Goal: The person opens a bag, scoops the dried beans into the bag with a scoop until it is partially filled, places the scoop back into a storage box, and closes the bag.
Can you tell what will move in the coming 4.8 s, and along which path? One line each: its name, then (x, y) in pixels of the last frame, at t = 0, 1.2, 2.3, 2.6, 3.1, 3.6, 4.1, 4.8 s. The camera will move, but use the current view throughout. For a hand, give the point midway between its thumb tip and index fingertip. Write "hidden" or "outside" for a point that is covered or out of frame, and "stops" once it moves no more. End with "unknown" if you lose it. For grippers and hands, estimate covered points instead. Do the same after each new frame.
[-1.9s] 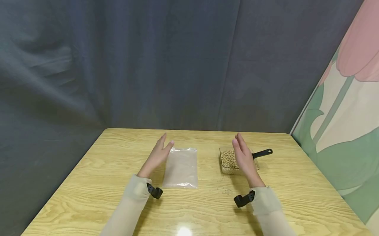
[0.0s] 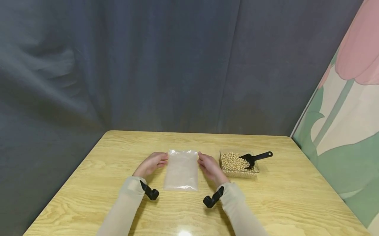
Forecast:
clear plastic zip bag: (182, 170) (183, 171) (186, 166) (187, 164) (187, 162) (188, 162) (187, 166) (187, 168)
left hand: (171, 155) (175, 157) (181, 149) (182, 147) (184, 144) (186, 144) (188, 147) (192, 147)
right hand: (204, 155) (201, 157) (203, 156) (204, 155) (206, 157) (208, 156) (211, 148) (208, 153)

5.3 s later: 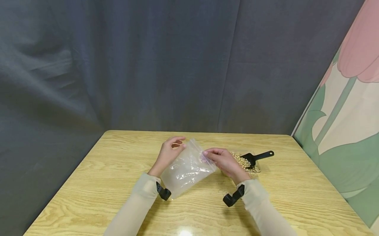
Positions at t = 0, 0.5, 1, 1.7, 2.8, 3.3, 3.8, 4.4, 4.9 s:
left hand: (190, 142) (192, 144) (200, 151) (201, 153) (199, 156) stops

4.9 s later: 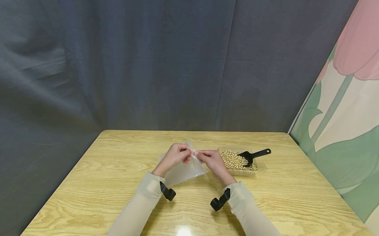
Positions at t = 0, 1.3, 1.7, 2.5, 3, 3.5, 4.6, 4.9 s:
left hand: (195, 154) (193, 157) (193, 158) (193, 157) (194, 147) (195, 149) (198, 156) (197, 158)

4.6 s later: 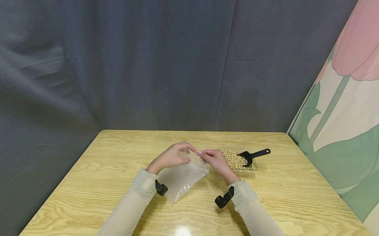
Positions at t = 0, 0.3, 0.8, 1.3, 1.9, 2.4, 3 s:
right hand: (203, 154) (203, 155) (202, 153) (203, 154) (202, 155) (205, 155) (214, 149)

